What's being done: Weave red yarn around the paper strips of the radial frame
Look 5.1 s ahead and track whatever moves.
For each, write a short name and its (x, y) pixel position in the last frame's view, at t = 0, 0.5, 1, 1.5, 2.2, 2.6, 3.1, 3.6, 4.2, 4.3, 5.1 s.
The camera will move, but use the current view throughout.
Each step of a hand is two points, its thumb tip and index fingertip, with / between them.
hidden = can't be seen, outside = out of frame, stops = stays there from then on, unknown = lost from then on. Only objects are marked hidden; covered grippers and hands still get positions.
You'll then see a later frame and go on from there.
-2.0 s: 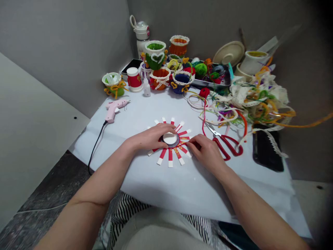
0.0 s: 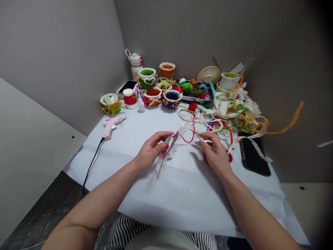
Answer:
red and white radial paper cup frame: (168, 148) (172, 145) (167, 143) (171, 142) (174, 146) (174, 146) (175, 145) (176, 145) (175, 144) (175, 144) (176, 148)
left hand: (168, 144)/(173, 136) (176, 150)/(174, 135) (166, 138)/(167, 131) (170, 142)/(174, 135) (173, 145)/(175, 136) (174, 146)/(177, 140) (176, 145)/(173, 136) (175, 147)/(173, 137) stops
right hand: (200, 140)/(199, 136) (187, 151)/(183, 150) (193, 149)/(190, 149) (174, 140)/(172, 141) (175, 142)/(175, 148) (174, 142)/(177, 148) (175, 145)/(173, 147) (178, 147)/(177, 151) stops

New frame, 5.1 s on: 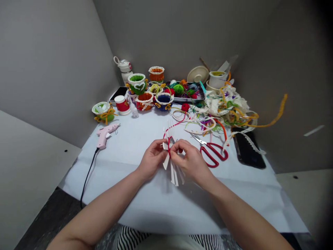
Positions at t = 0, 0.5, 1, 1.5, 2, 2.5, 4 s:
left hand: (170, 151)/(166, 142) (171, 151)/(165, 144) (171, 152)/(167, 143) (170, 154)/(166, 143) (170, 151)/(165, 141) (169, 152)/(165, 142) (166, 153)/(166, 150)
right hand: (172, 152)/(173, 155) (172, 152)/(173, 157) (173, 154)/(174, 156) (173, 153)/(173, 156) (172, 152)/(173, 153) (172, 153)/(174, 154) (174, 145)/(167, 145)

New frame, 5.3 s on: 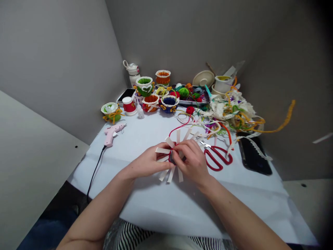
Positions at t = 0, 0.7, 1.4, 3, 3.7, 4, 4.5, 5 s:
red and white radial paper cup frame: (174, 156) (174, 152) (175, 150) (175, 148) (177, 152) (178, 153) (177, 155) (169, 155)
left hand: (177, 166)/(181, 153) (168, 149)/(173, 149) (168, 147)/(169, 149) (164, 157)/(173, 153) (167, 160)/(174, 157) (166, 162)/(173, 157) (166, 163)/(173, 159) (152, 166)/(160, 162)
right hand: (175, 149)/(174, 153) (175, 151)/(173, 154) (173, 152)/(173, 153) (217, 132)/(211, 130) (187, 154)/(182, 154) (191, 155)/(188, 156) (191, 155)/(193, 159) (181, 166)/(181, 169)

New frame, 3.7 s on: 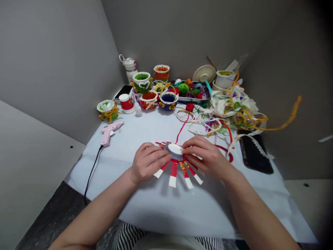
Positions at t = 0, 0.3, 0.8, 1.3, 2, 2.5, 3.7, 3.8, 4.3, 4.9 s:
red and white radial paper cup frame: (175, 152) (176, 154) (176, 155) (168, 155) (170, 156) (167, 155) (164, 155) stops
left hand: (165, 161)/(172, 157) (164, 163)/(171, 158) (164, 165)/(172, 160) (150, 166)/(158, 162) (173, 164)/(177, 153) (166, 158)/(176, 153) (161, 157)/(173, 154) (161, 157)/(173, 155) (164, 161)/(172, 155) (162, 157)/(170, 149)
right hand: (186, 154)/(181, 154) (190, 155)/(187, 157) (190, 156)/(192, 160) (180, 165)/(180, 169) (184, 159)/(184, 163) (185, 161)/(187, 166) (192, 184)/(187, 186) (192, 178)/(189, 180) (181, 153)/(182, 158) (182, 166)/(177, 168)

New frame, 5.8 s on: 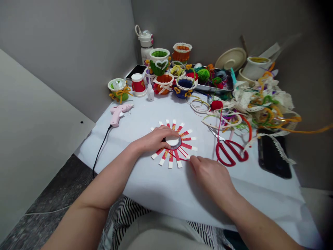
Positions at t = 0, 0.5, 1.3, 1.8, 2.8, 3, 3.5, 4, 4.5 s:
right hand: (198, 165)/(195, 167) (189, 143)/(191, 148) (190, 167)/(187, 172) (197, 159)/(193, 164) (189, 150)/(184, 151) (187, 162)/(186, 167) (196, 159)/(193, 164) (189, 142)/(188, 145) (189, 152)/(184, 154)

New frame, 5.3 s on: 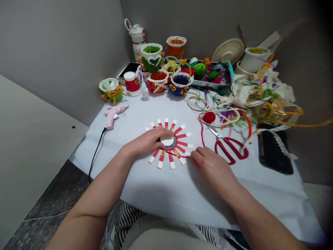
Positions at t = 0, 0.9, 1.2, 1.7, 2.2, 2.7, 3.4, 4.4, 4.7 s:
red and white radial paper cup frame: (168, 141) (168, 143) (170, 142) (170, 141) (169, 142) (168, 143) (175, 136) stops
ball of red yarn: (209, 117) (209, 117) (209, 117) (209, 117) (209, 117) (209, 117) (184, 125) (158, 103) (158, 102)
left hand: (164, 144)/(176, 138) (167, 145)/(180, 138) (165, 145)/(178, 138) (164, 144)/(179, 138) (164, 145)/(178, 140) (163, 146)/(178, 141) (192, 124)/(187, 116) (159, 96)/(161, 95) (155, 96)/(160, 95)
right hand: (197, 157)/(193, 162) (189, 149)/(184, 151) (192, 163)/(190, 168) (199, 173)/(192, 174) (189, 141)/(190, 145) (219, 115)/(213, 110) (187, 130)/(186, 116) outside/(317, 84) (217, 100)/(222, 97)

